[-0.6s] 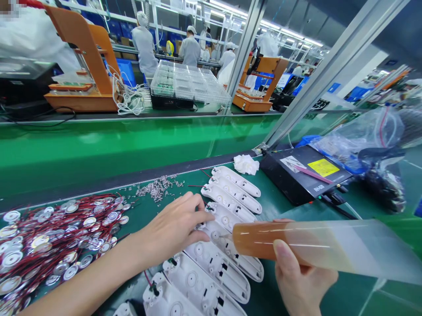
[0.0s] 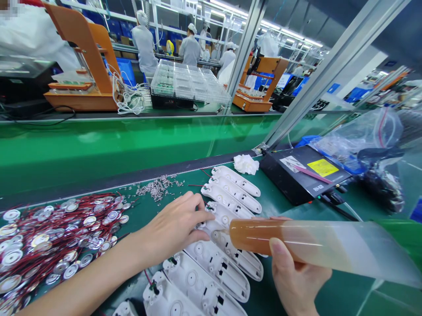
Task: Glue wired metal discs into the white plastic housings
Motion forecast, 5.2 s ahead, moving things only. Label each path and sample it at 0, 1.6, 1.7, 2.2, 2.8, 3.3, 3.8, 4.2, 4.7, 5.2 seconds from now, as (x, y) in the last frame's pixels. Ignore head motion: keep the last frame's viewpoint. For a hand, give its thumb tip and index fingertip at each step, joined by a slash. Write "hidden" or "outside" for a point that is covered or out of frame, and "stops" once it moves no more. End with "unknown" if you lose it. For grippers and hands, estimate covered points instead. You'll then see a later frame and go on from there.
large syringe of amber glue: (320, 243) (335, 256) (328, 265) (314, 275) (308, 272) (310, 271) (309, 270) (312, 270) (338, 301) outside
left hand: (205, 234)/(216, 219) (182, 248)/(195, 231) (183, 245)/(200, 228) (188, 248)/(202, 232) (190, 250)/(202, 231) (191, 251)/(203, 230) (191, 251)/(202, 232) (189, 250)/(202, 231) (181, 266)/(196, 240) (179, 282)/(192, 256)
right hand: (269, 231)/(275, 222) (319, 256)/(309, 236) (296, 256)/(294, 236) (256, 263)/(266, 238) (254, 263)/(264, 241) (255, 256)/(264, 240) (255, 256)/(265, 238) (260, 256)/(268, 243) (328, 297)/(305, 255) (262, 312)/(269, 275)

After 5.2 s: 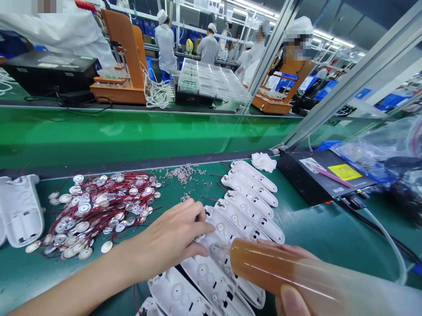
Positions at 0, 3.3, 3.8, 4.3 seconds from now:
large syringe of amber glue: (326, 288) hidden outside outside
left hand: (204, 250)/(215, 231) (190, 273)/(206, 251) stops

